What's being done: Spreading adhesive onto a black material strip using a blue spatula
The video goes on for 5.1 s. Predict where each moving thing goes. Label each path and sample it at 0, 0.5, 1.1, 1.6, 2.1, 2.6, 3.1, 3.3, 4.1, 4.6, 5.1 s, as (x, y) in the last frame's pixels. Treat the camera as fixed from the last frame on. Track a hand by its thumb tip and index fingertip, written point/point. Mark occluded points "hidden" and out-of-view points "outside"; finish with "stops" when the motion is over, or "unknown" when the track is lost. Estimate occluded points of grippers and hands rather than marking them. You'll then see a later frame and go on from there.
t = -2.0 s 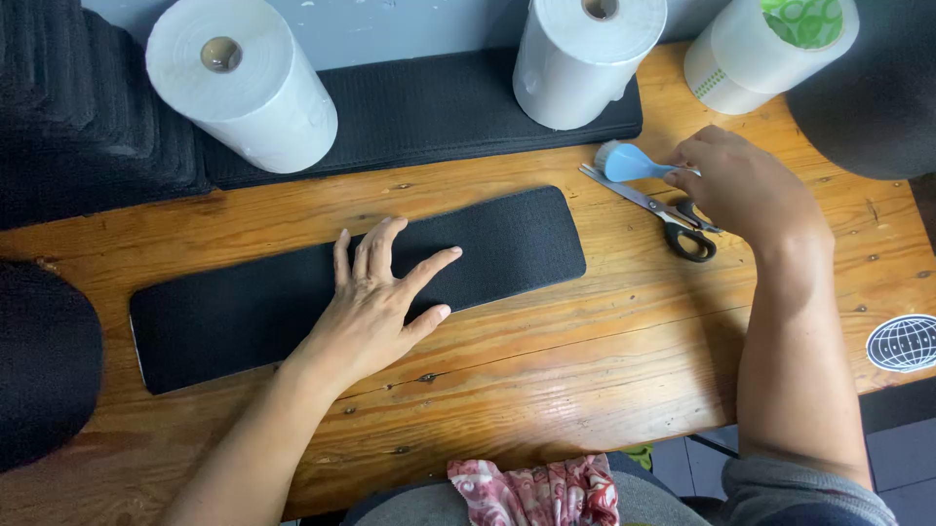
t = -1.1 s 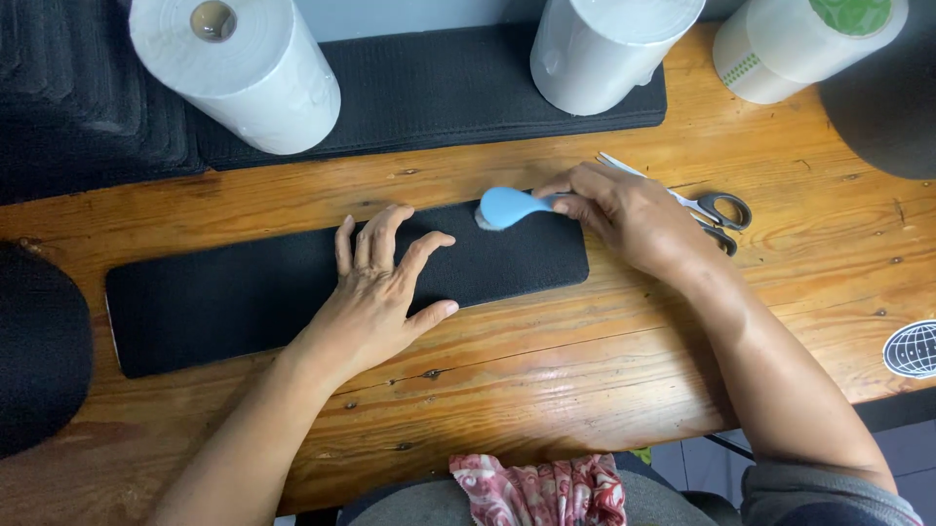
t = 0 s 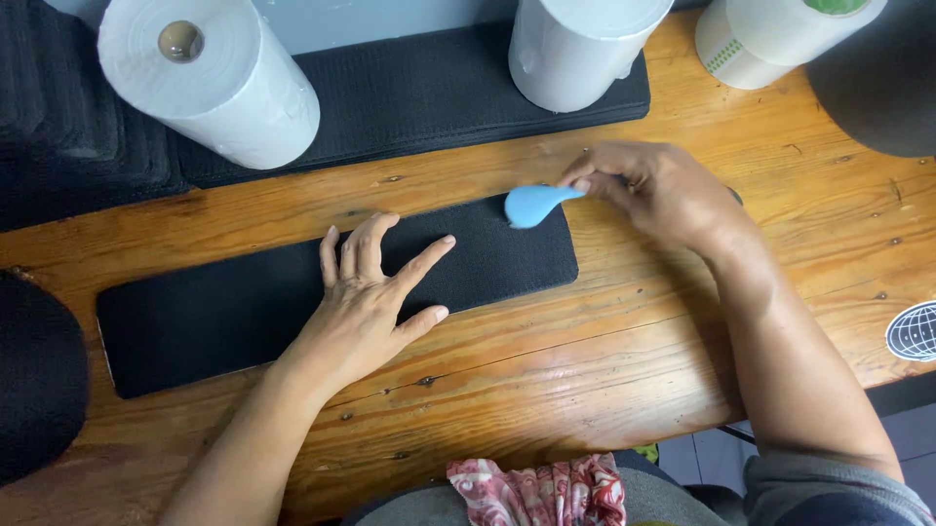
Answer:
light blue long-handled brush (spatula): (565, 194) (567, 197) (609, 245) (585, 201) (561, 220) (586, 197) (584, 171) (589, 181) (619, 200) (624, 163) (620, 148)
left hand: (442, 309)/(448, 240) (441, 308)/(449, 239) (438, 310)/(447, 241) (458, 310)/(448, 240) (464, 307)/(472, 242) (465, 306)/(472, 239) (467, 305)/(470, 236) (466, 304)/(469, 235) (453, 297)/(459, 231) stops
right hand: (581, 182)/(563, 183) (584, 187)/(568, 187) (623, 228)/(605, 241) (626, 214)/(598, 210) (566, 187)/(554, 215) (590, 151)/(581, 193) (607, 128)/(591, 157) (609, 131)/(594, 170) (615, 149)/(614, 191) (645, 114)/(635, 147) (654, 96)/(627, 132)

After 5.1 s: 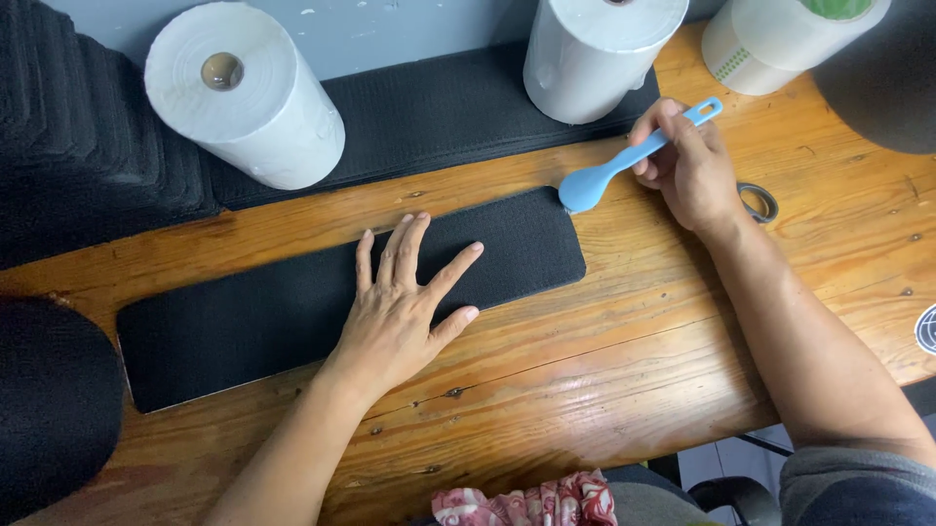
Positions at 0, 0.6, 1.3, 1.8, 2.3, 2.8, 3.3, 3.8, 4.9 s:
light blue long-handled brush (spatula): (632, 156) (611, 170) (598, 204) (610, 226) (599, 165) (609, 185) (626, 165) (623, 205) (557, 191)
left hand: (472, 310)/(477, 244) (473, 310)/(478, 245) (472, 311)/(479, 246) (474, 310)/(479, 245) (472, 310)/(479, 246) (473, 311)/(480, 246) (473, 310)/(480, 245) (474, 308)/(481, 243) (472, 310)/(459, 232)
right hand: (663, 105)/(638, 141) (637, 136)/(632, 159) (613, 171)/(596, 195) (614, 196)/(602, 223) (619, 136)/(593, 159) (625, 148)/(602, 176) (649, 125)/(626, 157) (626, 165)/(616, 198) (576, 169)/(549, 187)

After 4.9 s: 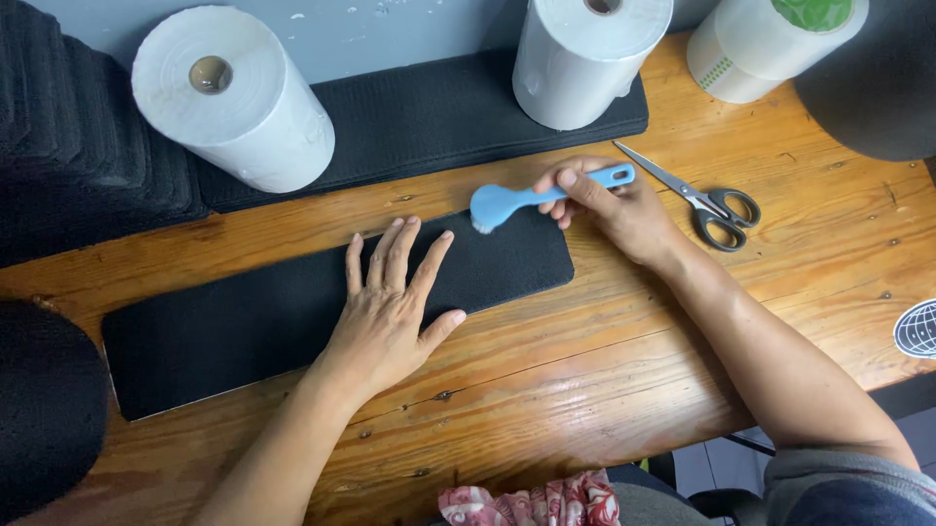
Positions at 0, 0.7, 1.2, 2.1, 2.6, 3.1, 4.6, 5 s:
light blue long-handled brush (spatula): (544, 196) (531, 214) (606, 201) (608, 197) (587, 189) (582, 197) (619, 163) (613, 156)
black fabric strip with rounded corners: (342, 307) (348, 306) (351, 301) (353, 300) (356, 303) (359, 304) stops
left hand: (461, 313)/(448, 236) (470, 315)/(451, 230) (467, 313)/(468, 248) (469, 312)/(474, 251) (461, 310)/(477, 250) (471, 315)/(460, 241) stops
right hand: (562, 174)/(537, 192) (540, 195)/(519, 210) (616, 165)/(603, 197) (617, 145)/(603, 188) (609, 147)/(581, 182) (602, 153)/(577, 190) (644, 115)/(618, 155) (644, 109)/(610, 150)

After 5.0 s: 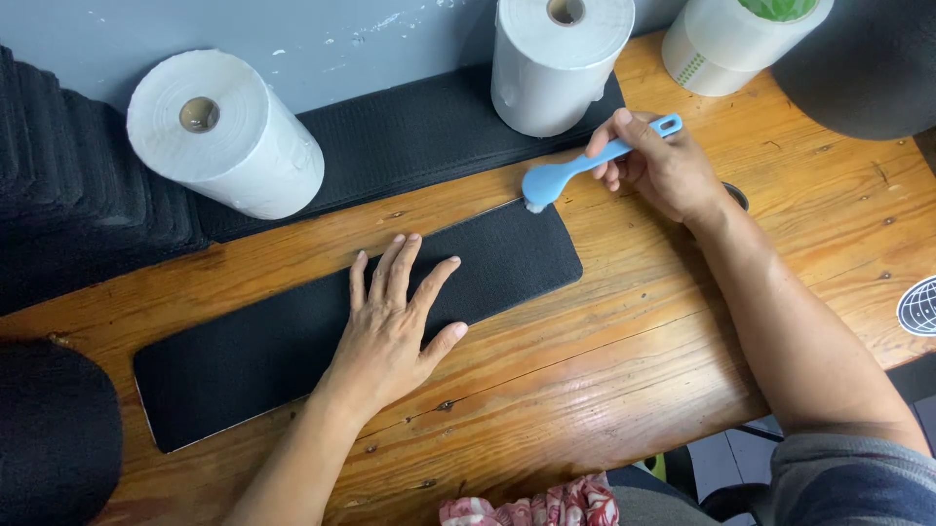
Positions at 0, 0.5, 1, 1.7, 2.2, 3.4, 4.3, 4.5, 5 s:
light blue long-handled brush (spatula): (594, 159) (554, 199) (538, 251) (543, 197) (560, 187) (557, 249) (600, 213) (572, 216) (594, 173)
black fabric strip with rounded corners: (360, 320) (369, 319) (383, 320) (393, 313) (393, 313) (375, 304) stops
left hand: (463, 325)/(454, 259) (467, 329)/(466, 262) (472, 335)/(462, 260) (461, 339)/(456, 259) (463, 336)/(446, 257) (435, 330)/(421, 250) stops
right hand: (619, 112)/(591, 154) (580, 162)/(551, 195) (536, 215)/(529, 247) (565, 161)/(537, 191) (580, 144)/(556, 178) (554, 211)/(551, 253) (593, 171)/(593, 212) (570, 171)/(563, 215) (606, 124)/(588, 168)

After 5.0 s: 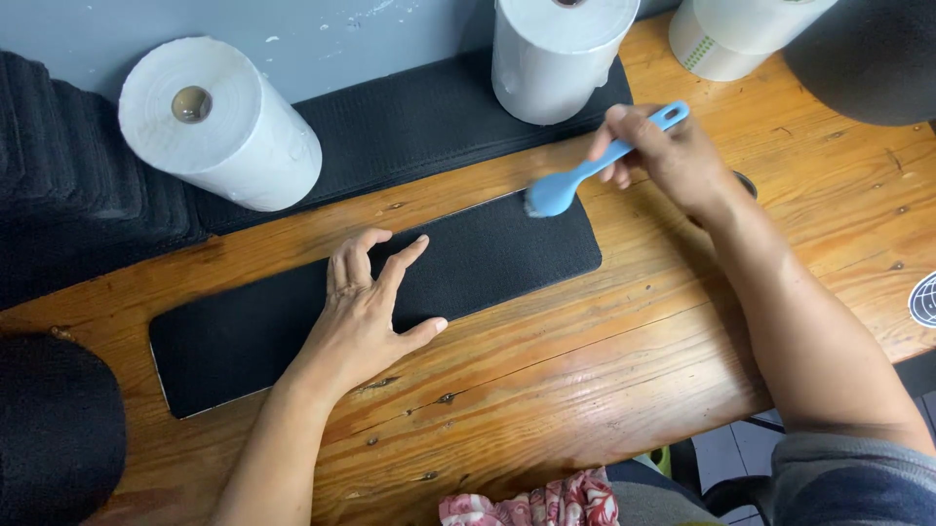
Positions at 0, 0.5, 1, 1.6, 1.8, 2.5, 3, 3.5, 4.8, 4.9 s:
light blue long-handled brush (spatula): (600, 162) (579, 175) (554, 188) (522, 181) (520, 204) (606, 156) (605, 207) (552, 232) (594, 143) (539, 199)
right hand: (612, 111)/(594, 157) (590, 121)/(568, 160) (570, 140)/(548, 177) (528, 135)/(509, 168) (519, 161)/(509, 196) (608, 98)/(597, 142) (585, 157)/(589, 202) (537, 189)/(538, 230) (604, 91)/(581, 131) (537, 155)/(525, 191)

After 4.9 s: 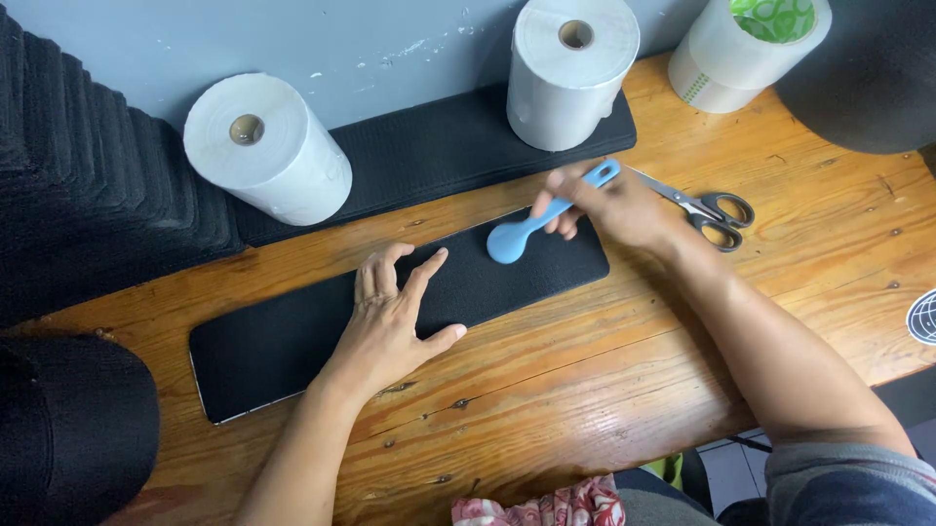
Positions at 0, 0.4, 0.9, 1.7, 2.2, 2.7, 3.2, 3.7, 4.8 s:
light blue long-handled brush (spatula): (548, 215) (603, 158) (602, 161) (588, 220) (623, 187) (568, 175) (549, 183) (551, 186) (518, 219)
black fabric strip with rounded corners: (399, 308) (398, 307) (399, 307) (399, 307) (398, 306) (398, 308) (401, 308) (412, 302) (417, 303)
left hand: (455, 332)/(443, 252) (454, 332)/(443, 253) (454, 333)/(443, 254) (454, 334)/(443, 254) (454, 331)/(442, 253) (455, 331)/(443, 253) (456, 331)/(444, 256) (473, 328)/(442, 232) (481, 330)/(448, 230)
right hand: (546, 175)/(536, 207) (610, 114)/(589, 148) (609, 118)/(592, 151) (575, 186)/(577, 221) (609, 144)/(609, 182) (578, 134)/(559, 165) (561, 146)/(538, 175) (566, 161)/(540, 175) (529, 196)/(505, 209)

